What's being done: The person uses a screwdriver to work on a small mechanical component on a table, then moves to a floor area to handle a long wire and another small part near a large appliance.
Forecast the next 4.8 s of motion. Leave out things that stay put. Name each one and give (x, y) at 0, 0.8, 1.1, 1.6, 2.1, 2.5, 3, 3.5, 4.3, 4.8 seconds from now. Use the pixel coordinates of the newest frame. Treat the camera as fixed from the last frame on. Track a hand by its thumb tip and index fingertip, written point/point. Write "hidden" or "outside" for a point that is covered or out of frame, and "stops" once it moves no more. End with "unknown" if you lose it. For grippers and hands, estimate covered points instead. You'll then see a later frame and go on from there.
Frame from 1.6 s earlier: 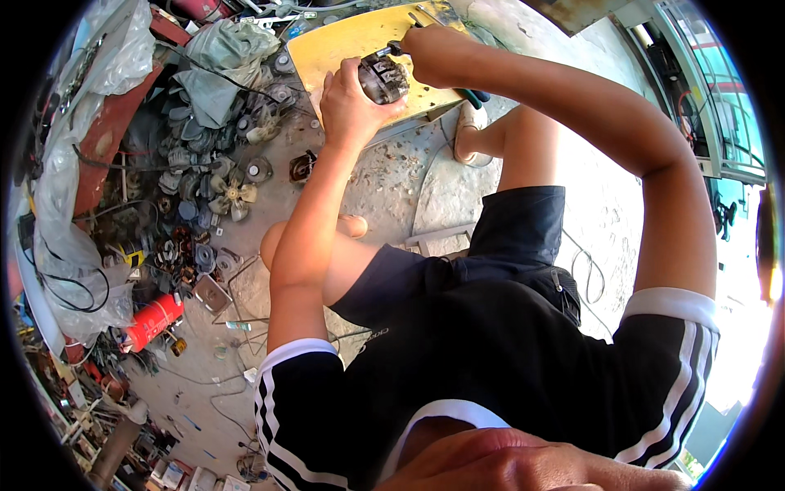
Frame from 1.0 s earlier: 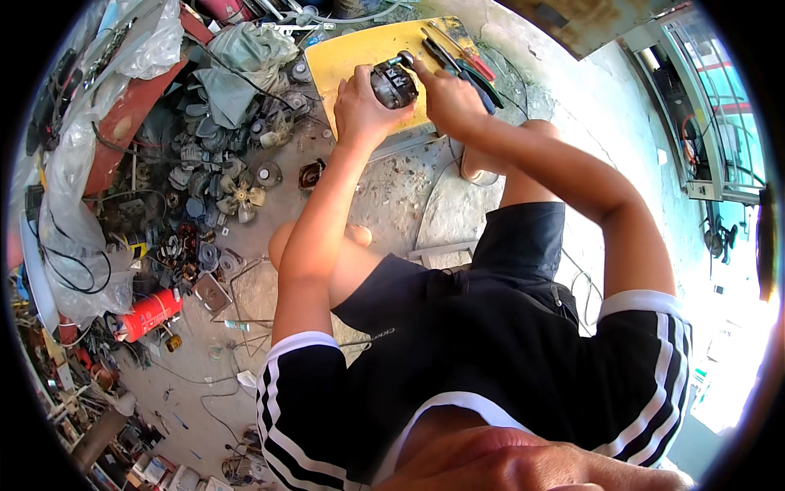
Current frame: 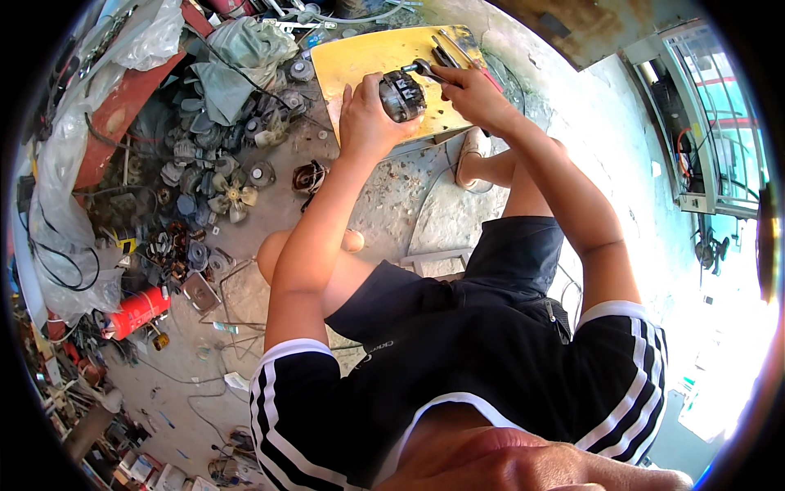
ratchet wrench with black handle: (449, 82) (455, 69) (447, 71) (432, 61) (433, 100) (450, 88) (440, 68) (434, 61) (463, 127) (468, 129)
right hand: (443, 85)/(432, 67) (447, 71)/(432, 70) (441, 70)/(428, 76) (428, 66)/(432, 72) (433, 116)/(427, 78) (447, 93)/(440, 68) (432, 68)/(425, 71) (433, 72)/(431, 74) (466, 132)/(460, 108) (469, 136)/(458, 110)

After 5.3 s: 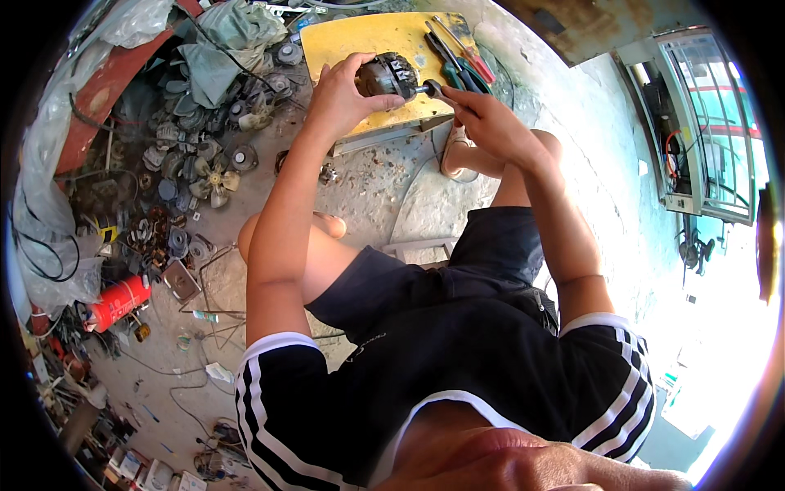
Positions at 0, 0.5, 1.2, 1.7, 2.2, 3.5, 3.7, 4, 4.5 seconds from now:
small round metal electric motor: (386, 79) (385, 80) (376, 56) (388, 82) stops
ratchet wrench with black handle: (460, 107) (437, 120) (446, 132) (459, 104) (443, 72) (436, 56) (443, 68) (428, 45) (435, 45)
left hand: (401, 104)/(369, 59) (400, 104)/(368, 59) (387, 79)/(367, 30) (387, 114)/(390, 71) (401, 107)/(380, 59) (398, 101)/(369, 57) stops
right hand: (456, 108)/(443, 89) (432, 127)/(431, 104) (440, 130)/(435, 119) (456, 106)/(452, 92) (434, 59)/(420, 52) (432, 64)/(433, 75) (436, 69)/(428, 71) (425, 53)/(434, 59) (416, 44)/(416, 50)

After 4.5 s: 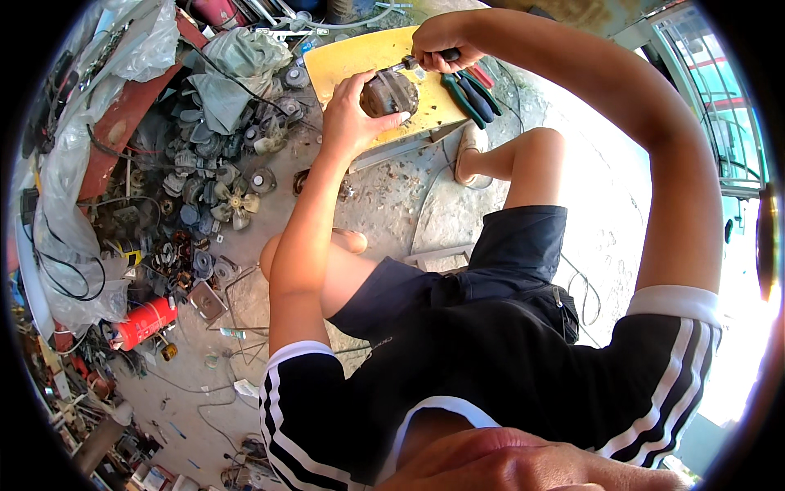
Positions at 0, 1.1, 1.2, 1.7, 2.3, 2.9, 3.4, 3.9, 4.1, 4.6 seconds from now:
ratchet wrench with black handle: (433, 58) (440, 71) (440, 72) (441, 73) (442, 80) (424, 94) (449, 106) (449, 87) (450, 85) (439, 55)
left hand: (402, 114)/(374, 74) (402, 115)/(375, 73) (403, 115)/(374, 73) (422, 109)/(375, 68) (426, 103)/(382, 70) (423, 100)/(376, 68) (427, 109)/(374, 66) (413, 111)/(375, 75) stops
right hand: (416, 59)/(416, 64) (421, 68)/(426, 69) (422, 68)/(426, 69) (421, 67)/(427, 75) (430, 75)/(421, 84) (419, 88)/(417, 60) (442, 92)/(441, 74) (434, 74)/(425, 62) (435, 74)/(424, 65) (419, 57)/(426, 67)

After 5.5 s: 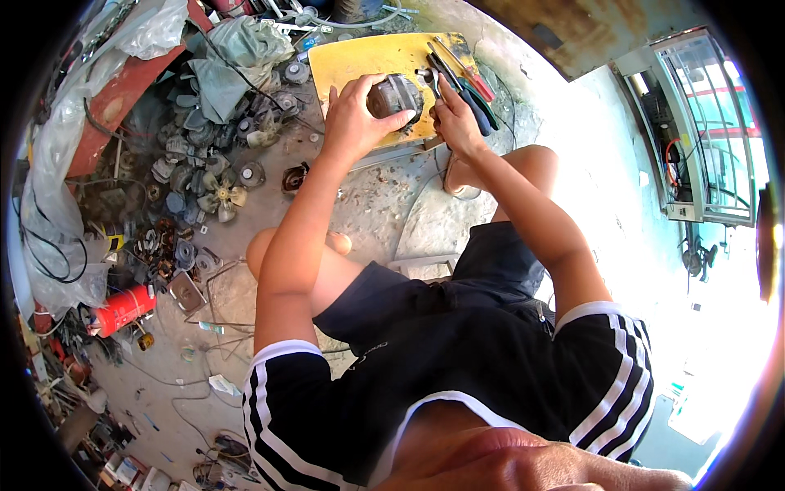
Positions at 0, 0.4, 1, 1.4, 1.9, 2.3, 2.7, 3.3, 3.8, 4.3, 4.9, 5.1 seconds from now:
small round metal electric motor: (395, 101) (395, 99) (395, 101) (391, 102) (396, 102) (397, 102) (396, 103) (395, 103) (390, 101) (376, 72) (390, 80) (390, 80)
ratchet wrench with black handle: (443, 104) (447, 103) (448, 79) (440, 94) (447, 98) (451, 104) (453, 76) (441, 106) (445, 79) (440, 93) stops
left hand: (408, 115)/(381, 78) (409, 115)/(382, 77) (409, 114)/(383, 76) (406, 116)/(379, 80) (411, 115)/(381, 78) (411, 116)/(384, 81) (409, 116)/(384, 79) (408, 116)/(381, 80) (407, 121)/(386, 72) (392, 78)/(371, 40) (386, 205)/(389, 188) unknown
right hand: (435, 102)/(436, 79) (437, 97)/(429, 76) (433, 73)/(434, 82) (431, 89)/(419, 75) (442, 100)/(446, 78) (441, 93)/(428, 74) (437, 75)/(429, 82) (439, 105)/(442, 76) (445, 75)/(450, 58) (551, 142)/(570, 142) (544, 124)/(554, 125) (549, 125)/(559, 127)

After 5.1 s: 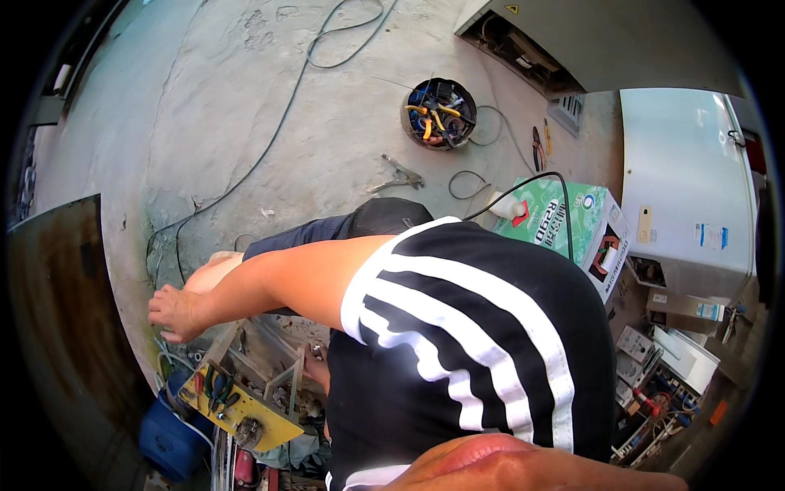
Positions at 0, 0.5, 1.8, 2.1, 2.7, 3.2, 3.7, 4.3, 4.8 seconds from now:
right hand: (167, 335)/(157, 322) (169, 331)/(160, 320) (167, 318)/(156, 311) (172, 315)/(159, 308) (179, 318)/(164, 314) (184, 332)/(172, 337) (151, 316)/(145, 305) (148, 291)/(138, 290) (156, 306)/(146, 307)

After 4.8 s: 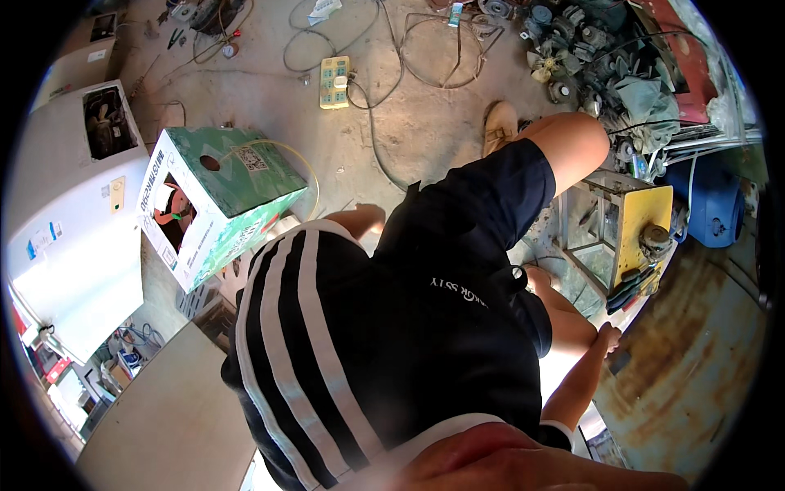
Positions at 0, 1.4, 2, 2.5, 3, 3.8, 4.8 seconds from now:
long dark power cord with plug: (385, 25) outside outside outside (198, 47) (292, 86) (218, 44)
left hand: (378, 227)/(375, 223) (386, 119)/(387, 112) (383, 113)/(379, 107) (383, 37)/(385, 33) unknown
right hand: (607, 328)/(614, 330) (599, 376)/(600, 386) (600, 374)/(599, 384) (606, 355)/(604, 364) (607, 346)/(609, 347) (607, 330)/(608, 332) (598, 337)/(593, 340)

